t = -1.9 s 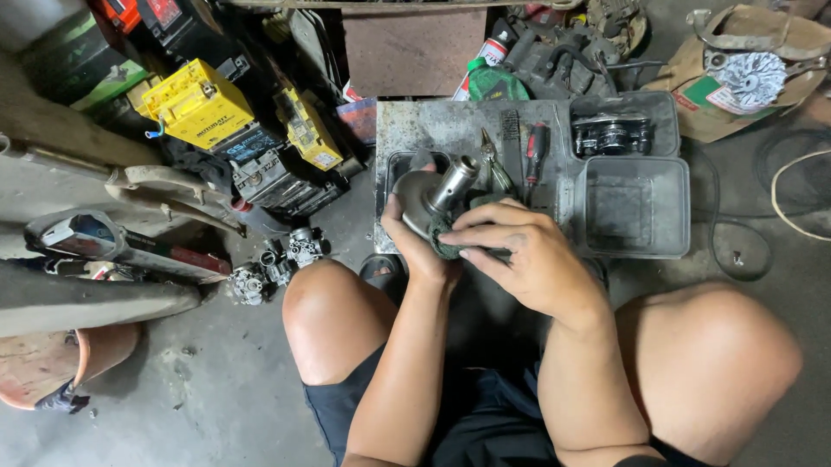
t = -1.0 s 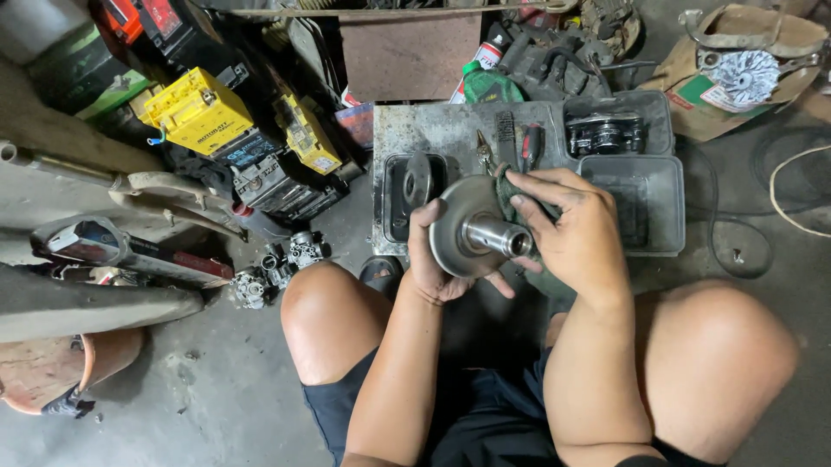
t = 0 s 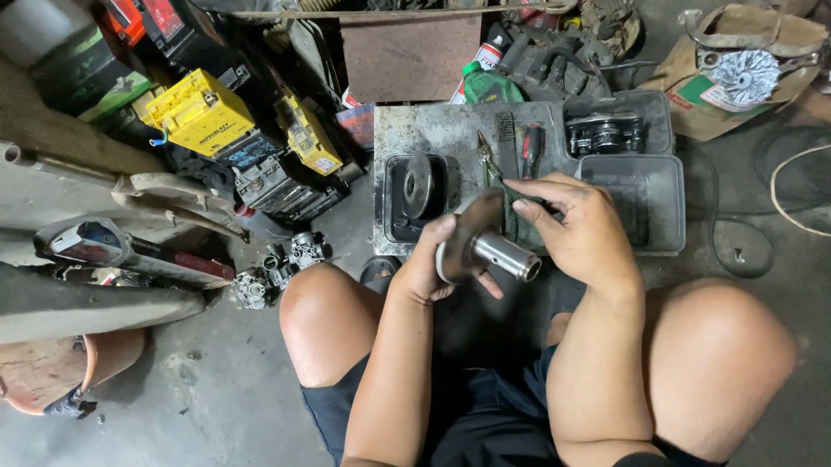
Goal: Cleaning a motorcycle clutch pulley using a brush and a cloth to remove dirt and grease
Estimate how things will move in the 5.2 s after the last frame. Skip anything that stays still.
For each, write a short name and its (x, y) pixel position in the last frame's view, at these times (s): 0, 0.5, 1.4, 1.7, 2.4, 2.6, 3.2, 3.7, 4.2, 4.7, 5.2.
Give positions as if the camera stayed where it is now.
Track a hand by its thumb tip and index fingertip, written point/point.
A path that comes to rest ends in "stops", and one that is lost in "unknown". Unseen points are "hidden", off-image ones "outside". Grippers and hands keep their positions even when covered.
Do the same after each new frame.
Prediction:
steel pulley half with long shaft: (480, 243) (462, 209) (399, 197) (366, 206) (375, 231) (398, 232) (489, 220) (527, 214) (567, 172) (566, 170) (482, 177)
dark green cloth: (526, 214) (508, 224) (520, 188) (549, 171) (487, 204) (490, 203) hidden hidden (488, 200) stops
left hand: (449, 212)/(494, 209) (407, 182)/(456, 169) (363, 211)/(359, 179) (319, 222)/(338, 172) (313, 255)/(352, 167) (336, 256)/(385, 165) (447, 238)/(476, 154) (432, 209)/(492, 135) (430, 176)/(475, 138) (535, 214)/(496, 142) (509, 267)/(415, 133)
right hand: (516, 205)/(506, 185) (504, 222)/(491, 214) (558, 176)/(552, 160) (576, 154)/(583, 135) (485, 204)/(489, 189) (505, 188)/(503, 185) (532, 204)/(542, 193) (575, 193)/(580, 182) (642, 170)/(622, 178) (599, 177)/(580, 170) (522, 193)/(514, 190)

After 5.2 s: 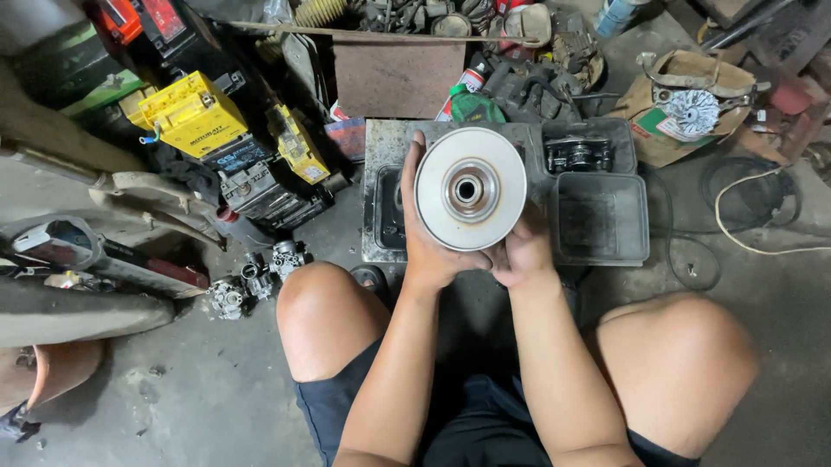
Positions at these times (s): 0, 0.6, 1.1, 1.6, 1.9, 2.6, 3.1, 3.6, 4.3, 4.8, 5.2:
steel pulley half with long shaft: (469, 189) (447, 211) (471, 235) (479, 218) (481, 204) (456, 194) (451, 199) (431, 212) (391, 211) (406, 207) (418, 205)
dark green cloth: (471, 213) (471, 213) (471, 213) (471, 213) (471, 213) (471, 213) (471, 213) (471, 213) (465, 218) (497, 195) (456, 244)
left hand: (496, 274)/(408, 143) (440, 261)/(420, 158) (503, 284)/(468, 181) (503, 281)/(444, 155) (474, 265)/(413, 160) (469, 261)/(445, 196) (463, 253)/(433, 209) (456, 257)/(433, 190) (367, 253)/(407, 183) (387, 236)/(424, 182) (399, 239)/(435, 185)
right hand: (504, 207)/(497, 204) (487, 229)/(485, 215) (480, 242)/(497, 180) (479, 230)/(502, 161) (484, 227)/(513, 142) (445, 235)/(499, 135) (454, 221)/(469, 151) (490, 181)/(468, 142) (481, 210)/(485, 204) (499, 197)/(514, 184) (447, 253)/(437, 234)

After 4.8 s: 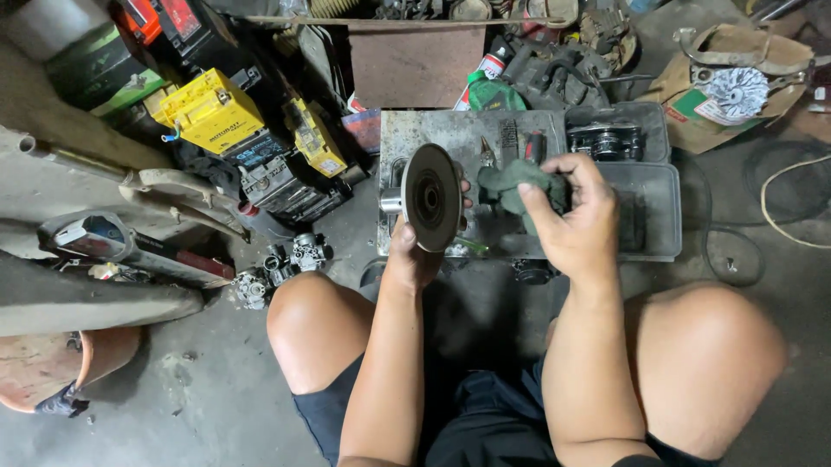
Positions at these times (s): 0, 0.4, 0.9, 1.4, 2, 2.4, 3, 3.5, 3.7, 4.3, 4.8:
steel pulley half with long shaft: (427, 198) (440, 197) (452, 212) (447, 214) (442, 213) (443, 215) (431, 200) (432, 208) (439, 209) (438, 204) (456, 215)
dark green cloth: (522, 185) (478, 238) (476, 216) (496, 229) (487, 173) (491, 216) (466, 182) (472, 227) (473, 221) (473, 226) (504, 207)
left hand: (407, 229)/(445, 172) (419, 232)/(457, 176) (463, 273)/(461, 189) (441, 270)/(454, 193) (431, 258)/(450, 201) (433, 271)/(450, 195) (420, 239)/(441, 195) (406, 244)/(429, 196) (417, 248)/(442, 193) (444, 245)/(439, 199) (456, 271)/(461, 203)
right hand: (525, 188)/(540, 175) (469, 247)/(458, 228) (469, 208)/(468, 188) (480, 221)/(479, 210) (458, 222)/(440, 215) (480, 201)/(473, 173) (448, 240)/(426, 231) (465, 223)/(448, 212) (474, 199)/(456, 183) (467, 215)/(450, 203) (490, 199)/(490, 184)

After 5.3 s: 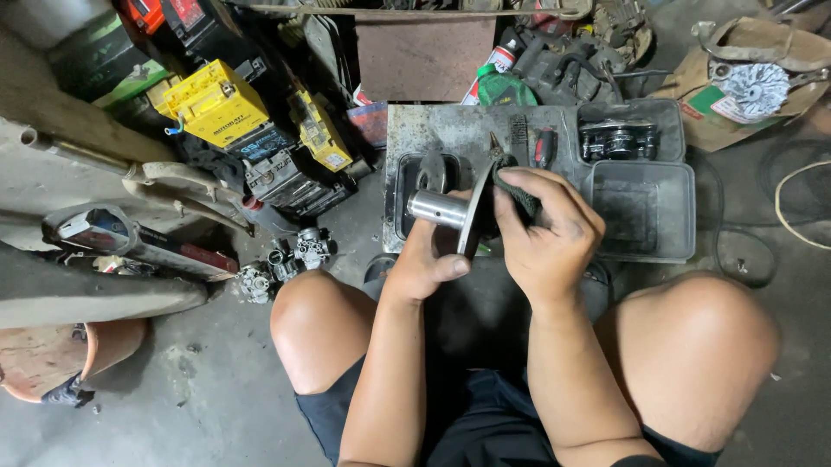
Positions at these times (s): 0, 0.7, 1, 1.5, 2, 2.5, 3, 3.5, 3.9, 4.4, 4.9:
steel pulley half with long shaft: (470, 214) (446, 206) (442, 198) (454, 212) (422, 206) (422, 199) (446, 199) (503, 209) (501, 201) (506, 195) (537, 187)
dark green cloth: (517, 197) (490, 226) (488, 251) (534, 203) (548, 179) (515, 189) (503, 205) hidden hidden hidden hidden
left hand: (470, 276)/(473, 201) (447, 261)/(456, 193) (448, 254)/(456, 183) (466, 279)/(470, 180) (444, 266)/(443, 183) (445, 262)/(440, 187) (452, 254)/(443, 185) (527, 261)/(484, 186) (515, 242)/(491, 187) (509, 228)/(468, 181) (548, 221)/(491, 147)
right hand: (498, 181)/(500, 177) (479, 235)/(474, 224) (469, 246)/(461, 243) (573, 182)/(577, 169) (580, 152)/(590, 146) (532, 175)/(535, 165) (530, 180)/(531, 190) (566, 178)/(559, 154) (479, 226)/(484, 200) (493, 214)/(499, 191) (533, 188)/(547, 168)

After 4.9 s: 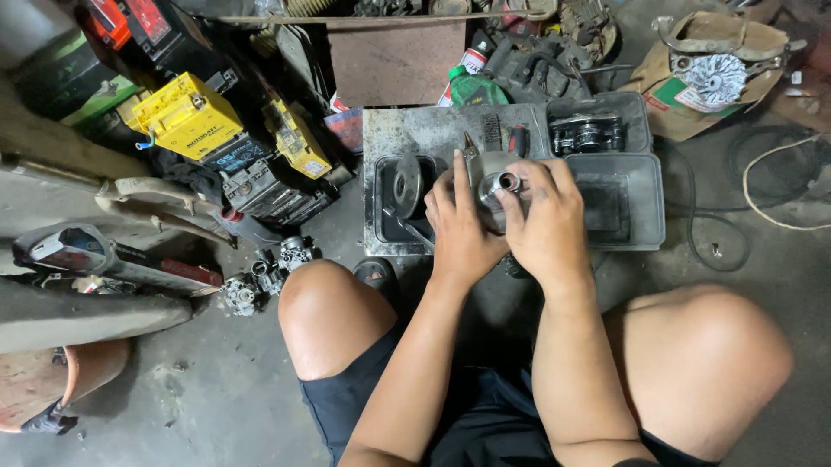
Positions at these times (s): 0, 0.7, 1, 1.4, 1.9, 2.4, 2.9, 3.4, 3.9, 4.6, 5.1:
steel pulley half with long shaft: (500, 189) (609, 187) (602, 201) (595, 205) (579, 185) (579, 205) stops
dark green cloth: hidden (495, 186) (494, 190) (493, 188) (467, 187) stops
greasy pulley half with centre hole: (406, 187) (406, 187) (406, 187) (406, 187) (406, 187) (406, 187) (402, 186) (407, 187) (409, 183) (405, 202) (402, 209)
left hand: (515, 222)/(455, 153) (509, 201)/(480, 172) (505, 199)/(480, 176) (502, 200)/(479, 181) (503, 242)/(487, 225) (467, 265)/(453, 262) (428, 263)/(415, 261) (418, 264)/(405, 267) (406, 251)/(393, 238) (438, 240)/(372, 175) (436, 232)/(371, 170)
right hand: (497, 191)/(508, 171) (623, 186)/(641, 176) (615, 199)/(629, 194) (608, 202)/(624, 197) (566, 172)/(575, 170) (447, 201)/(449, 200) (415, 204)/(420, 203) (416, 195)/(424, 195) (428, 183)/(433, 182) (415, 201)/(416, 200) (410, 213)/(411, 213)

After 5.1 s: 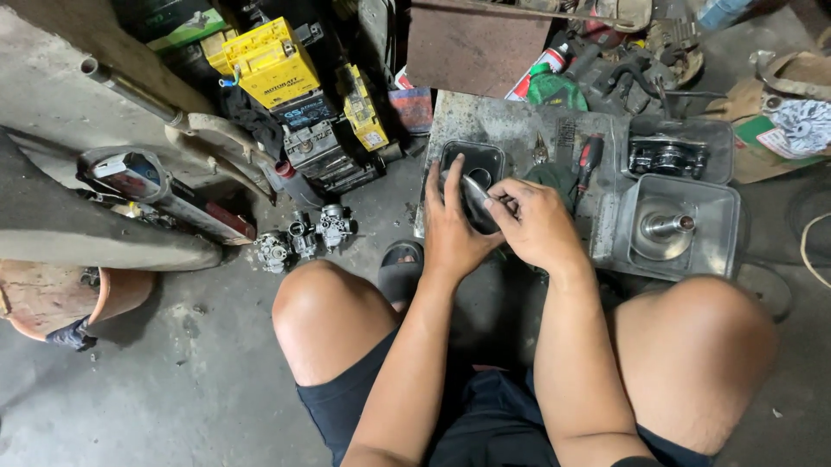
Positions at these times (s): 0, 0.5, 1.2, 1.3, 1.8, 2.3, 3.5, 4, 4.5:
greasy pulley half with centre hole: (476, 198) (454, 203) (454, 202) (458, 194) (478, 203) (468, 237) (417, 184) (419, 188) (415, 201)
small toothbrush-style brush: (471, 226) (471, 226) (471, 226) (471, 226) (471, 226) hidden (483, 219) (492, 203) (497, 201)
left hand: (508, 229)/(458, 153) (504, 207)/(428, 168) (452, 180)/(436, 178) (441, 177)/(441, 175) (467, 187)/(452, 181) (491, 257)/(483, 203) (396, 194)/(394, 160) (388, 203)/(398, 156) (356, 217)/(418, 154)
right hand: (492, 204)/(491, 205) (511, 187)/(502, 183) (485, 213)/(483, 208) (487, 202)/(483, 200) (500, 202)/(501, 203) (486, 227)/(486, 224) (497, 234)/(503, 222) (508, 206)/(522, 217) (515, 204)/(532, 216)

